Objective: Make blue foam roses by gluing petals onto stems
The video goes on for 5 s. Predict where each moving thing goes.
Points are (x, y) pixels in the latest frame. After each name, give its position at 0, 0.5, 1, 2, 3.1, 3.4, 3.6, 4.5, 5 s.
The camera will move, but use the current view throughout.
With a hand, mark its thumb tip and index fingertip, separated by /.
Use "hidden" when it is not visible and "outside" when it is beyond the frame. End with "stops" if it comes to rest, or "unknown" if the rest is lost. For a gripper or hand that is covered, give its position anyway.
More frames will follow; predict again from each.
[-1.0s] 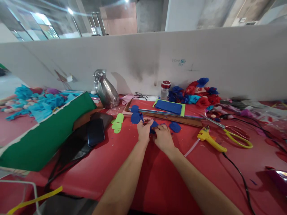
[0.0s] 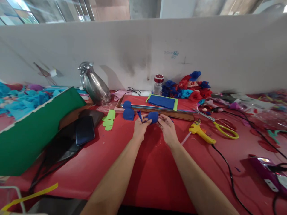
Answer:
stem with rolled blue bud: (140, 116) (139, 116) (147, 118) (162, 126) stops
blue foam petal: (153, 117) (153, 120) (158, 126) (169, 143) stops
yellow hot glue gun: (199, 131) (199, 131) (199, 131) (196, 153) (193, 152) (194, 152) (196, 153) (194, 154) (195, 156)
left hand: (153, 121)/(149, 116) (151, 118)/(149, 119) (159, 123)/(155, 123) (167, 139)/(167, 139) stops
right hand: (159, 119)/(159, 116) (159, 119)/(159, 118) (164, 125)/(163, 127) (191, 157)/(190, 159) (188, 156)/(188, 159) (189, 157)/(192, 163) (191, 157)/(193, 164) (187, 158)/(191, 166) (191, 160)/(194, 165)

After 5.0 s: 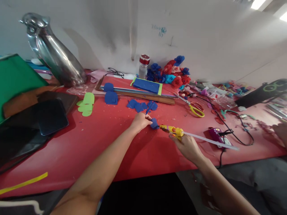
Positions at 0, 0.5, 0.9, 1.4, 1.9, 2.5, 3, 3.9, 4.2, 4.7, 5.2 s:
stem with rolled blue bud: (148, 109) (141, 104) (133, 98) (136, 99) (147, 99) (149, 103) stops
blue foam petal: (154, 124) (151, 116) (146, 110) (151, 106) (156, 103) stops
yellow hot glue gun: (175, 132) (177, 113) (174, 114) (177, 116) stops
left hand: (152, 124)/(152, 122) (148, 114)/(148, 114) (144, 107)/(142, 106) (143, 104)/(141, 104) (147, 105)/(147, 110) (149, 108)/(150, 112) (149, 108)/(150, 112) (149, 108)/(151, 114) (149, 108)/(149, 109) (152, 109)/(150, 111) (151, 107)/(148, 110)
right hand: (171, 136)/(173, 140) (178, 117)/(177, 114) (175, 116)/(172, 111) (150, 101)/(149, 102) (162, 97)/(159, 97) (159, 98)/(155, 101) (158, 98)/(155, 101) (158, 98)/(155, 102) (157, 98)/(155, 102) (154, 102)/(156, 99) (153, 103)/(156, 99)

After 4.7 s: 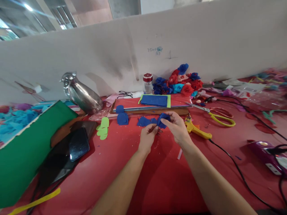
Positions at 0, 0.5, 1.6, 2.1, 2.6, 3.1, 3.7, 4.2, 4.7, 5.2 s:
stem with rolled blue bud: (160, 121) (159, 122) (156, 119) (155, 119) (156, 118) (157, 118) (158, 119) (158, 119) (151, 116) (149, 117)
blue foam petal: (164, 120) (163, 121) (160, 120) (158, 120) (159, 119) (159, 119) (159, 120) (159, 121) (152, 117) (150, 118)
left hand: (160, 126)/(160, 129) (159, 126)/(158, 128) (158, 124)/(156, 126) (156, 123)/(154, 126) (156, 124)/(154, 125) (156, 125)/(155, 125) (155, 126)/(157, 126) (157, 126)/(156, 127) (153, 123)/(151, 123) (151, 122)/(147, 119)
right hand: (161, 119)/(164, 115) (160, 120)/(164, 115) (160, 119)/(162, 122) (161, 118)/(163, 121) (161, 118)/(163, 121) (161, 119)/(162, 121) (161, 119)/(163, 121) (161, 119)/(163, 121) (152, 127)/(154, 123) (152, 127)/(152, 126)

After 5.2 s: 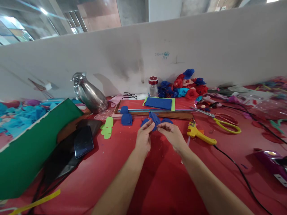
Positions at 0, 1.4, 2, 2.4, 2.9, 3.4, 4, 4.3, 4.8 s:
stem with rolled blue bud: (154, 119) (153, 122) (151, 123) (152, 122) (151, 122) (150, 123) (154, 122) (154, 122) (158, 125)
blue foam petal: (155, 119) (155, 122) (153, 124) (153, 123) (152, 123) (150, 123) (154, 122) (154, 122) (158, 125)
left hand: (156, 124)/(152, 121) (158, 126)/(156, 125) (157, 126)/(153, 124) (158, 127)/(153, 123) (156, 127)/(152, 119) (156, 127)/(151, 117) (158, 128)/(157, 125) (158, 127)/(156, 126) (156, 128)/(158, 127)
right hand: (157, 129)/(157, 128) (158, 128)/(160, 130) (157, 129)/(157, 126) (158, 127)/(156, 127) (156, 128)/(155, 129) (156, 129)/(154, 129) (156, 127)/(156, 131) (155, 127)/(155, 131) (163, 122)/(161, 125)

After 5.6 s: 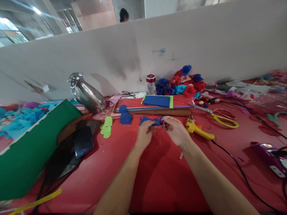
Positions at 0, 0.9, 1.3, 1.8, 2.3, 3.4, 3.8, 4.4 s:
stem with rolled blue bud: (158, 123) (152, 122) (151, 122) (152, 121) (149, 124) (154, 122) stops
blue foam petal: (158, 122) (152, 123) (152, 123) (152, 122) (150, 124) (154, 122) stops
left hand: (157, 127)/(159, 126) (150, 121)/(148, 122) (150, 121)/(148, 123) (147, 120)/(147, 122) (147, 122)/(145, 122) (155, 127)/(156, 125) (153, 126)/(154, 124) (153, 126)/(153, 124)
right hand: (164, 119)/(163, 122) (155, 128)/(154, 127) (155, 128)/(154, 127) (154, 128)/(154, 128) (153, 131)/(153, 131) (158, 123)/(158, 122) stops

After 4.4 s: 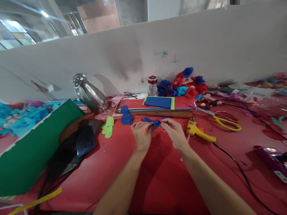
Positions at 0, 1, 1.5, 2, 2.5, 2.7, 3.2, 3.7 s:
stem with rolled blue bud: (156, 124) (157, 123) (157, 123) (155, 121) (157, 133) (160, 140) (159, 145) (161, 137)
blue foam petal: (157, 124) (157, 123) (158, 123) (155, 121) (157, 132) (160, 139) (159, 144) (161, 135)
left hand: (154, 126)/(154, 125) (152, 126)/(155, 126) (153, 126)/(156, 126) (156, 125)/(158, 125) (158, 138)/(158, 132) (163, 147)/(162, 140) (162, 149)/(163, 144) (159, 151)/(156, 141)
right hand: (160, 124)/(159, 124) (161, 125)/(162, 124) (161, 123)/(161, 124) (160, 125)/(158, 123) (160, 143)/(158, 139) (163, 147)/(160, 146) (164, 149)/(161, 152) (161, 147)/(158, 145)

